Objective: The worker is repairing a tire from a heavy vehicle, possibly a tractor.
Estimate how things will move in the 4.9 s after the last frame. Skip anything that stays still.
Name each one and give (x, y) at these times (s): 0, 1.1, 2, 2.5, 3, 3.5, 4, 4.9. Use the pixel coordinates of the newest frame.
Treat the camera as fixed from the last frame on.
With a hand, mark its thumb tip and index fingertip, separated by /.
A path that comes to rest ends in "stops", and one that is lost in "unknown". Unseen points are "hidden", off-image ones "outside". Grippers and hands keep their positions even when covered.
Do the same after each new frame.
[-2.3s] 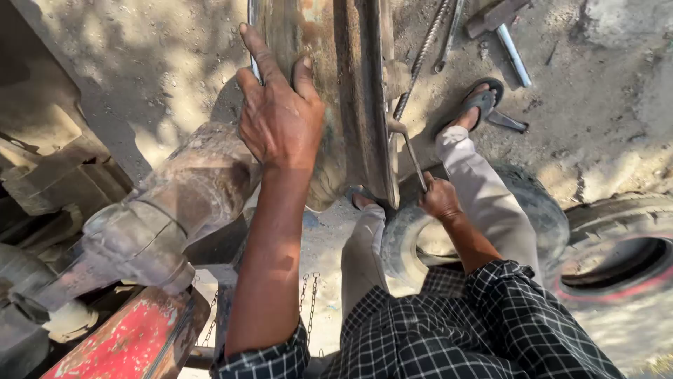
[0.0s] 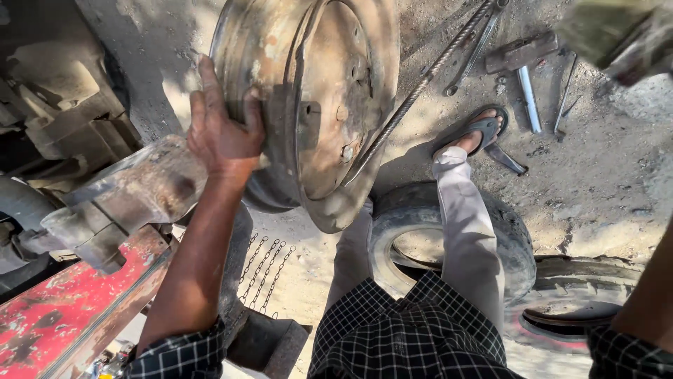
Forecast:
long offset ring wrench: (566, 93) (566, 93) (566, 93) (566, 93) (566, 93) (566, 93) (566, 93) (548, 102)
paintbrush with red and black handle: (626, 37) (369, 241) (353, 217) (354, 232) (352, 235) (363, 229) outside hidden
rusty steel wheel rim: (307, 100) (319, 115) (316, 111) (312, 108) (308, 110) (314, 94) (299, 94) (305, 95)
left hand: (252, 95)/(196, 58) (257, 94)/(225, 78) (254, 92)/(219, 68) (250, 94)/(200, 63) (251, 91)/(205, 65) (249, 86)/(189, 48) (252, 94)/(197, 56) unknown
right hand: (663, 131)/(672, 121) (398, 267)/(411, 271) (379, 235)/(398, 241) (380, 255)/(395, 257) (373, 247)/(387, 254) (385, 252)/(401, 257) outside (533, 128)/(543, 120)

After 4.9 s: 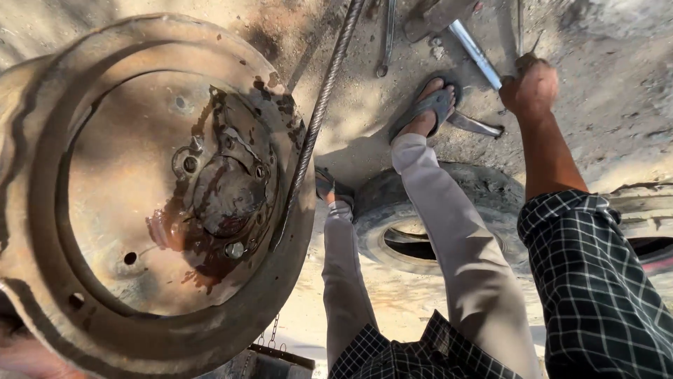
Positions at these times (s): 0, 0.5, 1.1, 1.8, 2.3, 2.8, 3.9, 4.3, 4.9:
long offset ring wrench: (520, 37) (525, 31) outside outside outside (256, 350) (328, 286) outside outside
rusty steel wheel rim: (153, 195) (153, 195) (144, 214) (154, 221) (159, 217) (131, 221) (153, 212) (151, 201) (157, 199)
right hand: (510, 78)/(521, 63) (532, 66)/(537, 53) outside outside outside outside/(314, 374) (341, 318)/(352, 308) outside outside

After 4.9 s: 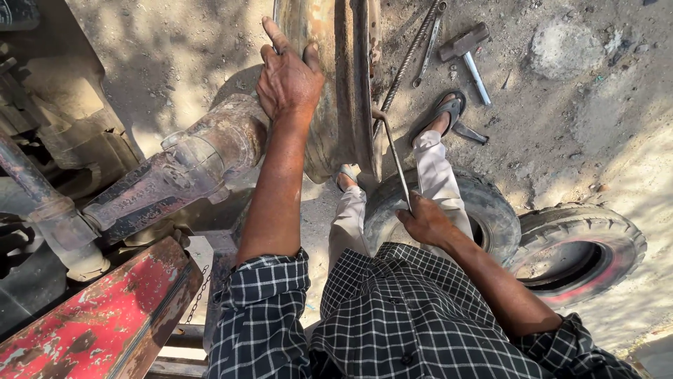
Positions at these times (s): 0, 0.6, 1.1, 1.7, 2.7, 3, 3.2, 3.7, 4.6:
long offset ring wrench: (396, 160) (391, 160) (403, 165) (408, 157) (394, 165) (390, 159) (389, 158) (404, 148) (402, 152)
rusty steel wheel rim: (331, 79) (328, 71) (341, 81) (339, 88) (339, 84) (337, 76) (332, 69) (346, 68) (338, 79)
left hand: (309, 49)/(258, 21) (310, 56)/(258, 29) (328, 61)/(278, 34) (319, 57)/(268, 30) (320, 59)/(273, 32) (319, 63)/(272, 37) (320, 63)/(275, 38) (327, 42)/(278, 11) (318, 49)/(273, 24)
right hand: (393, 213)/(406, 210) (397, 203)/(405, 194) (403, 189)/(406, 187) (406, 197)/(409, 190) (394, 210)/(401, 212) (393, 198)/(399, 198) (397, 190)/(402, 189) (405, 172)/(407, 171) (401, 203)/(406, 205)

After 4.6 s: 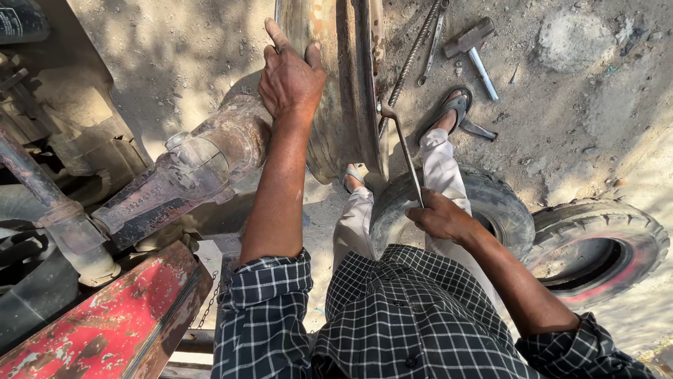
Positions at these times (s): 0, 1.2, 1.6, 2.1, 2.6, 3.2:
long offset ring wrench: (407, 156) (401, 159) (401, 162) (438, 189) (397, 162) (395, 166)
rusty steel wheel rim: (334, 79) (331, 86) (330, 88) (378, 93) (348, 70) (344, 58)
left hand: (311, 48)/(260, 22) (313, 50)/(262, 27) (312, 55)/(263, 34) (307, 44)/(253, 20) (323, 33)/(271, 3) (343, 119)/(303, 92)
right hand: (409, 211)/(414, 213) (407, 215)/(413, 203) (409, 206)/(418, 202) (412, 185)/(414, 173) (399, 202)/(403, 198) (400, 211)/(404, 203)

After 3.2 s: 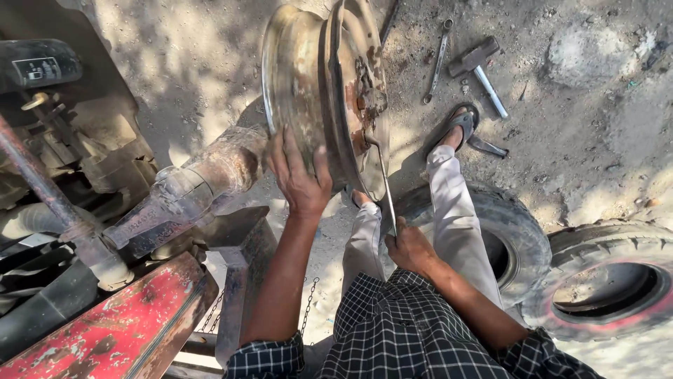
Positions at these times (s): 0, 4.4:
long offset ring wrench: (387, 189) (460, 101)
long ribbed steel pry bar: (390, 21) (392, 93)
right hand: (389, 232)/(395, 225) (388, 94)/(386, 97)

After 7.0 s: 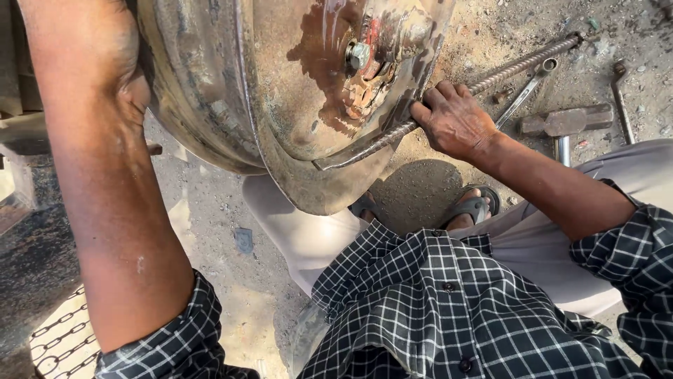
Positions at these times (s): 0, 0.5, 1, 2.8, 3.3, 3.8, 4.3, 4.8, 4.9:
long offset ring wrench: (623, 107) (623, 107) (623, 107) outside (628, 127) outside outside hidden hidden
long ribbed steel pry bar: (452, 102) (445, 101) (434, 105) (485, 103) stops
rusty steel wheel rim: (294, 69) (288, 71) (267, 74) hidden (340, 39) (332, 9) outside outside outside
right hand: (425, 119)/(421, 109) (417, 121)/(415, 109) (395, 139)/(403, 109) (637, 219)/(652, 210) (657, 192)/(659, 185) outside outside outside/(379, 327) outside/(377, 326)

